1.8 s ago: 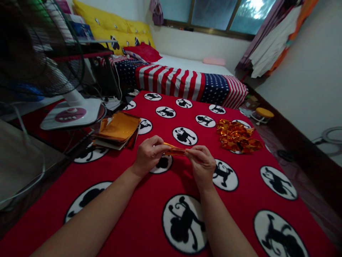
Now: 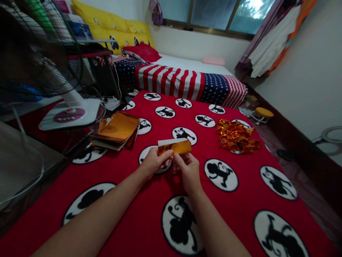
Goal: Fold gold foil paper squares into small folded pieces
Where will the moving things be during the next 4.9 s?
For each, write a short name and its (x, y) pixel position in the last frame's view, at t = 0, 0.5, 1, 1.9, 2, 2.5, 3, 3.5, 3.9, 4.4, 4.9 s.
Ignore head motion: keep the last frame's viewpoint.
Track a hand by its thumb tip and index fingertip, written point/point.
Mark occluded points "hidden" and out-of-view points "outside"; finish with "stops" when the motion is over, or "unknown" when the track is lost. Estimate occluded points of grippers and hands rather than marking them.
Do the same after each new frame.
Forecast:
gold foil paper sheet with white backing: (175, 147) (175, 147) (172, 149) (175, 165) (174, 166) (174, 167) (173, 167) (176, 162) stops
left hand: (174, 151)/(171, 159) (175, 153)/(173, 162) (171, 152)/(166, 161) (177, 153)/(177, 151) (177, 154)/(176, 154) (177, 155)/(176, 157) (177, 157)/(176, 158) (171, 151)/(170, 152) (170, 151)/(168, 153) (169, 150)/(170, 149) (173, 155)/(174, 154)
right hand: (176, 154)/(175, 157) (183, 153)/(183, 161) (194, 151)/(195, 147) (179, 158)/(179, 159) (178, 158)/(179, 160) (180, 157)/(179, 159) (180, 157)/(180, 161) (192, 153)/(191, 156) (191, 154)/(190, 157) stops

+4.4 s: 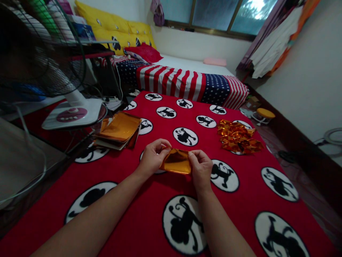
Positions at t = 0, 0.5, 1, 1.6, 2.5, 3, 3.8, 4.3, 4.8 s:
gold foil paper sheet with white backing: (177, 162) (178, 164) (175, 176) (174, 177) (177, 163) (180, 155) (170, 156) (185, 152) (174, 151)
left hand: (171, 150)/(171, 149) (174, 155)/(175, 154) (176, 164)/(178, 165) (175, 165)/(177, 156) (173, 155)/(175, 152) (172, 154)/(173, 149) (163, 138)/(170, 137) (163, 138)/(169, 148) (167, 141)/(169, 143)
right hand: (190, 153)/(190, 157) (190, 154)/(190, 159) (175, 165)/(175, 165) (178, 168)/(177, 167) (186, 162)/(187, 160) (186, 162)/(186, 158) (189, 156)/(184, 155) (202, 153)/(199, 154) (191, 161)/(185, 159)

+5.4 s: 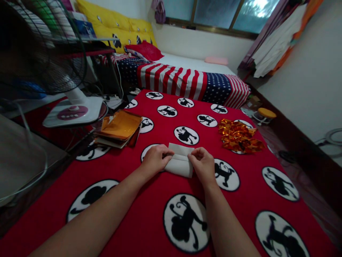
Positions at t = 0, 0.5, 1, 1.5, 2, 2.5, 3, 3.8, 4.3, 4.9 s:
left hand: (171, 156)/(174, 155) (166, 156)/(175, 155) (172, 160)/(177, 161) (172, 162)/(175, 164) (173, 157)/(173, 161) (172, 158)/(171, 161) (172, 159)/(170, 161) (170, 157)/(170, 154) (171, 157)/(171, 155) (173, 164)/(171, 163)
right hand: (189, 154)/(193, 154) (191, 153)/(193, 154) (196, 162)/(193, 155) (193, 167)/(188, 168) (191, 165)/(192, 167) (193, 164)/(194, 169) (195, 167)/(194, 170) (194, 167)/(194, 170) (192, 168)/(192, 170) (192, 170)/(193, 175)

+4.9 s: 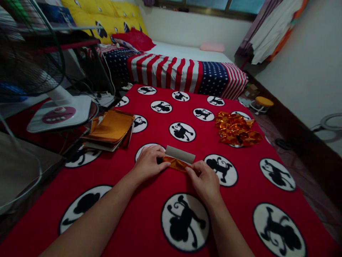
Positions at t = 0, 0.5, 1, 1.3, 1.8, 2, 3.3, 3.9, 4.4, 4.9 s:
left hand: (170, 163)/(167, 163) (168, 158)/(166, 163) (168, 158)/(164, 162) (168, 158)/(164, 161) (168, 158)/(163, 161) (168, 158)/(163, 161) (168, 159)/(164, 154) (169, 159)/(166, 149) (171, 154)/(164, 143) (168, 157)/(168, 145)
right hand: (189, 168)/(190, 173) (190, 167)/(190, 170) (191, 166)/(190, 170) (191, 167)/(191, 172) (191, 167)/(192, 172) (191, 167)/(191, 172) (190, 166)/(192, 166) (187, 165)/(190, 164) (183, 170)/(184, 162) (182, 172)/(183, 173)

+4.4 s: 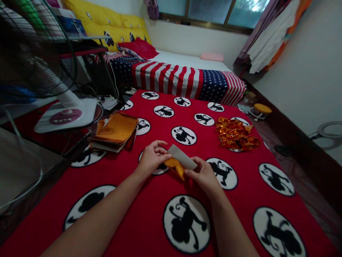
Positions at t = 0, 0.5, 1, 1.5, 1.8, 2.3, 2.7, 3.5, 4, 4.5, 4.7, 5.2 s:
gold foil paper sheet with white backing: (180, 162) (178, 167) (178, 166) (178, 166) (178, 166) (178, 166) (177, 166) (177, 166) (178, 166) (177, 166) (177, 166) (182, 151)
left hand: (173, 156)/(167, 146) (170, 160)/(170, 147) (170, 159)/(170, 158) (173, 166)/(172, 163) (176, 174)/(172, 162) (178, 178)/(172, 162) (164, 160)/(171, 161) (176, 172)/(169, 160) (179, 180)/(170, 160) (165, 159)/(168, 160) (176, 175)/(169, 160) (184, 165)/(173, 151)
right hand: (185, 172)/(186, 165) (183, 174)/(184, 175) (184, 173)/(185, 173) (184, 173)/(185, 171) (181, 172)/(185, 170) (182, 173)/(185, 170) (183, 173)/(185, 170) (183, 173)/(184, 170) (184, 174)/(185, 171) (183, 173)/(184, 171) (182, 173)/(184, 171) (187, 160)/(188, 155)

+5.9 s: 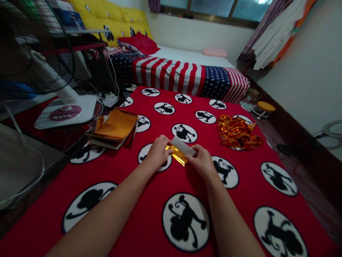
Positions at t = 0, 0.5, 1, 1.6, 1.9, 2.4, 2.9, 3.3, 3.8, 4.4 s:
left hand: (172, 150)/(173, 146) (174, 151)/(180, 153) (180, 167)/(184, 158) (179, 161)/(183, 159) (180, 160)/(183, 158) (181, 158)/(182, 158) (184, 158)/(181, 159) (181, 158)/(179, 160) stops
right hand: (186, 157)/(188, 152) (187, 157)/(188, 153) (191, 154)/(195, 154) (193, 165)/(185, 161) (190, 165)/(186, 160) (189, 165)/(187, 162) (189, 163)/(188, 162) stops

